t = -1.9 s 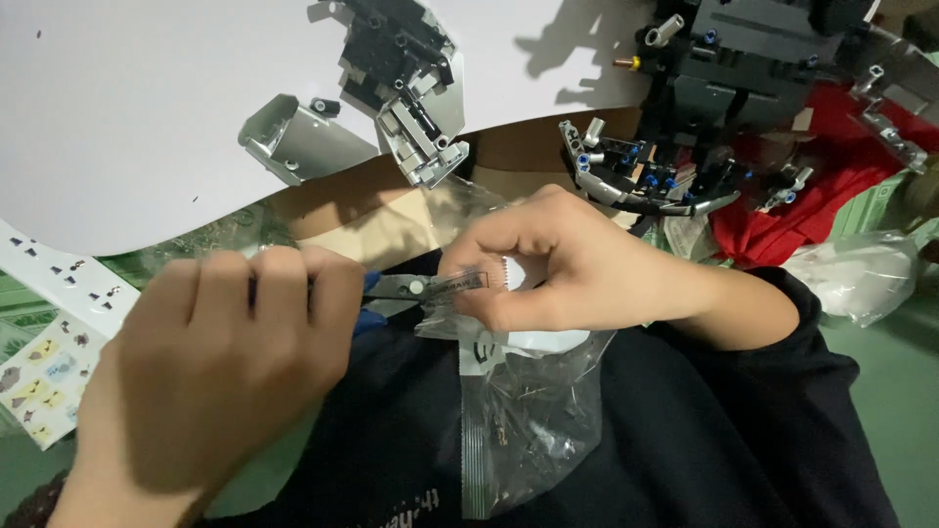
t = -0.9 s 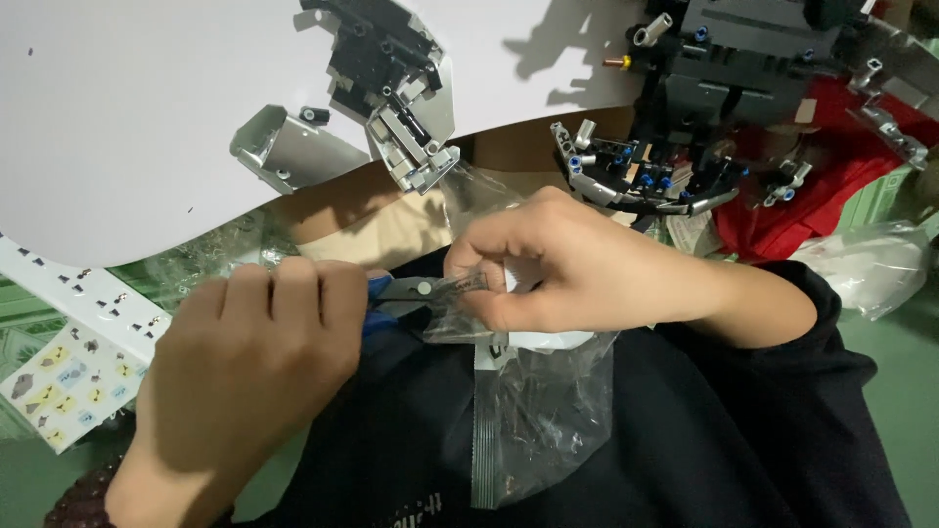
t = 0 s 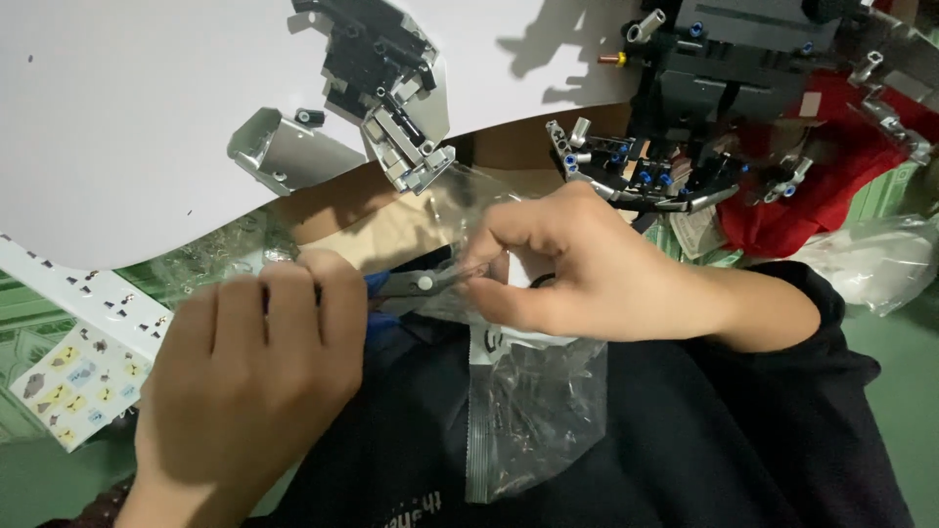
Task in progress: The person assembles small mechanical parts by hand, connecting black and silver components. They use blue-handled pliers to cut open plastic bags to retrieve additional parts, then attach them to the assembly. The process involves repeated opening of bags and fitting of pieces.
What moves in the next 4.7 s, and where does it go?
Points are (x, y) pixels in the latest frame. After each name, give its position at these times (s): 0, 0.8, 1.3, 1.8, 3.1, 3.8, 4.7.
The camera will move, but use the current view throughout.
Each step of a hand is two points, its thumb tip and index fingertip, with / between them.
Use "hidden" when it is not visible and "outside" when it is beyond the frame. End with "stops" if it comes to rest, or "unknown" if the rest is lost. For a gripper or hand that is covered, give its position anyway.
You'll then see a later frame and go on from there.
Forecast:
blue-handled cutting pliers: (393, 289) (334, 286) (404, 272) (389, 245) (389, 268) (390, 286) (412, 275)
clear plastic parts bag labeled G: (531, 373) (509, 383) (499, 394) (499, 385) (502, 382) (504, 371) (510, 372)
left hand: (296, 261)/(294, 261) (325, 293)/(306, 253) (443, 288)/(437, 287) (451, 276)/(460, 266) (459, 294)/(456, 269) (414, 300)/(358, 238) (370, 267)/(368, 203)
right hand: (476, 297)/(473, 296) (461, 286)/(457, 278) (467, 274)/(462, 269) (491, 260)/(486, 270) (494, 271)/(501, 261) (480, 257)/(466, 255) (481, 264)/(477, 266)

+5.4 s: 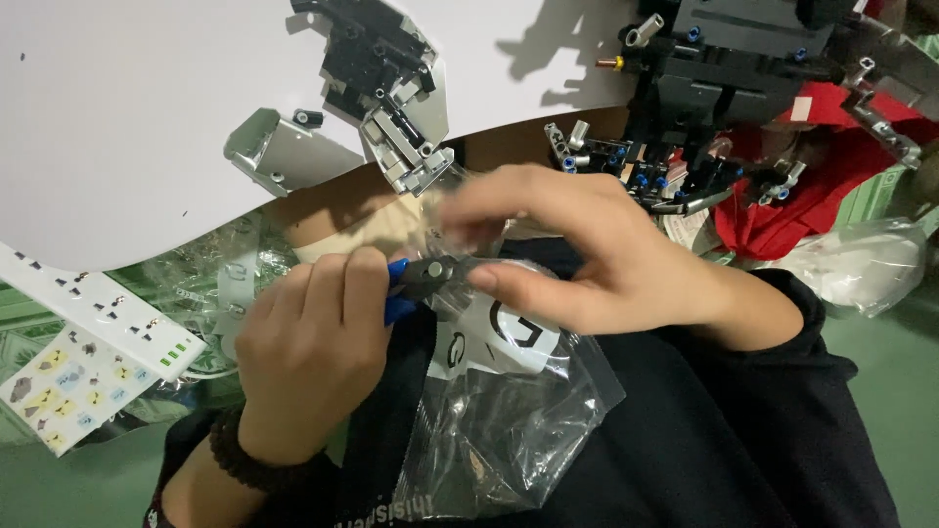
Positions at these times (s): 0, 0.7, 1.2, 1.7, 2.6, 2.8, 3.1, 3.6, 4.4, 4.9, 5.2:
blue-handled cutting pliers: (409, 280) (425, 282) (256, 360) (172, 314) (112, 134) stops
clear plastic parts bag labeled G: (508, 384) (507, 391) (415, 400) (225, 321) (177, 315) stops
left hand: (384, 255)/(364, 254) (379, 255)/(373, 242) (294, 376)/(290, 356) (119, 302)/(120, 298) (355, 218)/(309, 147) (382, 293)/(381, 273) (376, 293)/(375, 282) (317, 270)/(323, 264) (407, 271)/(395, 220) (375, 234)/(363, 223) (385, 250)/(373, 232)
right hand: (480, 275)/(443, 219) (484, 288)/(454, 260) (391, 313)/(361, 298) (406, 270)/(395, 269) (414, 259)/(411, 265) (405, 282)/(399, 287) (375, 288)/(362, 308) (336, 272)/(327, 289) (425, 228)/(403, 218) (396, 237)/(370, 233) (396, 245)/(377, 239)

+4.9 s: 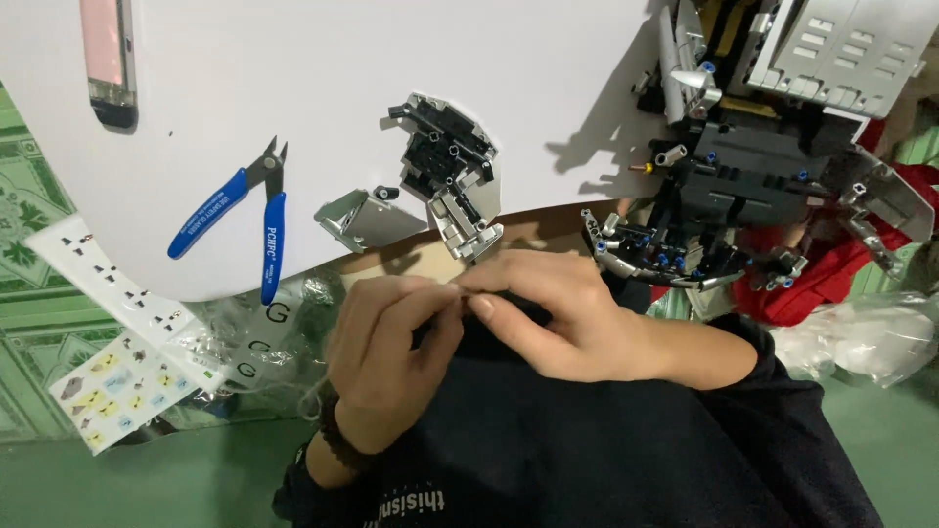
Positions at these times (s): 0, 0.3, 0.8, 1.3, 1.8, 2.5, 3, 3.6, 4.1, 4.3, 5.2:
small curved silver panel: (367, 219) (367, 219) (380, 210) (409, 310) (447, 310) (507, 286) (511, 305) (499, 309) (521, 302) (530, 301) (509, 306)
left hand: (454, 291)/(451, 284) (454, 301)/(452, 289) (444, 273)/(411, 232) (441, 281)/(412, 244) (494, 331)/(470, 294) (509, 307)/(503, 294) (412, 331)/(410, 334) (511, 286)/(512, 258) (515, 263)/(526, 246) (506, 260)/(527, 247) (512, 276)/(515, 269)
right hand: (480, 298)/(459, 294) (474, 302)/(458, 296) (477, 298)/(465, 299) (483, 301)/(465, 293) (530, 312)/(510, 310) (553, 325)/(532, 317) (565, 322)/(547, 320) (561, 308)/(546, 305) (570, 297)/(572, 284) (562, 291)/(576, 276) (553, 321)/(569, 300)

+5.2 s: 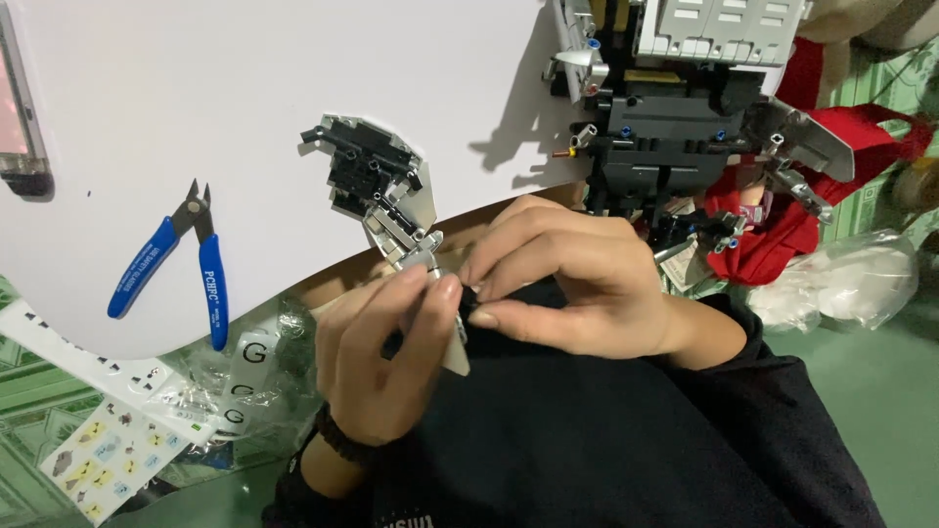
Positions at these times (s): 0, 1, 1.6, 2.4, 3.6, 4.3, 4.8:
small curved silver panel: (449, 315) (324, 283) (344, 318) (387, 331) (390, 319) (372, 316) (344, 309)
black and silver brick subassembly: (379, 183) (398, 190) (435, 282) (465, 297) (447, 283) (449, 286) (441, 290)
left hand: (451, 285)/(446, 278) (359, 265)/(323, 229) (389, 297)/(343, 289) (410, 304)/(380, 297) (411, 300)/(381, 282) (386, 305)/(358, 279) (355, 321)/(334, 293)
right hand: (485, 325)/(492, 303) (405, 224)/(392, 128) (419, 314)/(411, 238) (453, 339)/(450, 258) (460, 311)/(436, 249) (455, 302)/(462, 212) (460, 313)/(446, 241)

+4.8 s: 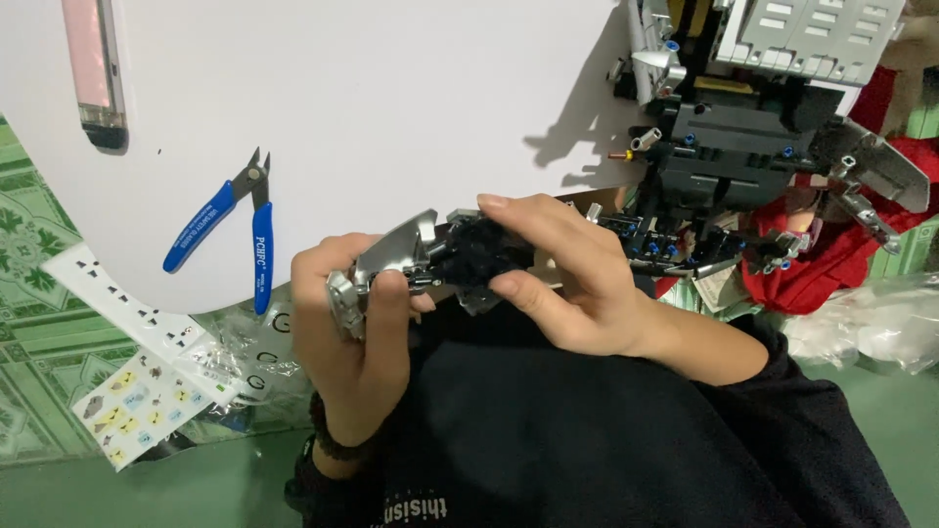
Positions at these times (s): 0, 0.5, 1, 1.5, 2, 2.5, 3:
small curved silver panel: (384, 264) (389, 268) (398, 279) (405, 279) (411, 272) stops
black and silver brick subassembly: (478, 258) (481, 274) (485, 278) (482, 278) (491, 269) (505, 263) (506, 272)
left hand: (395, 275)/(376, 249) (414, 283)/(388, 252) (459, 303)/(421, 263) (459, 303)/(428, 263) (461, 309)/(422, 245) (453, 299)/(425, 250) (453, 298)/(427, 248)
right hand: (494, 283)/(488, 207) (500, 300)/(485, 238) (506, 299)/(478, 233) (503, 293)/(472, 232) (514, 294)/(476, 220) (522, 292)/(492, 212) (520, 310)/(500, 230)

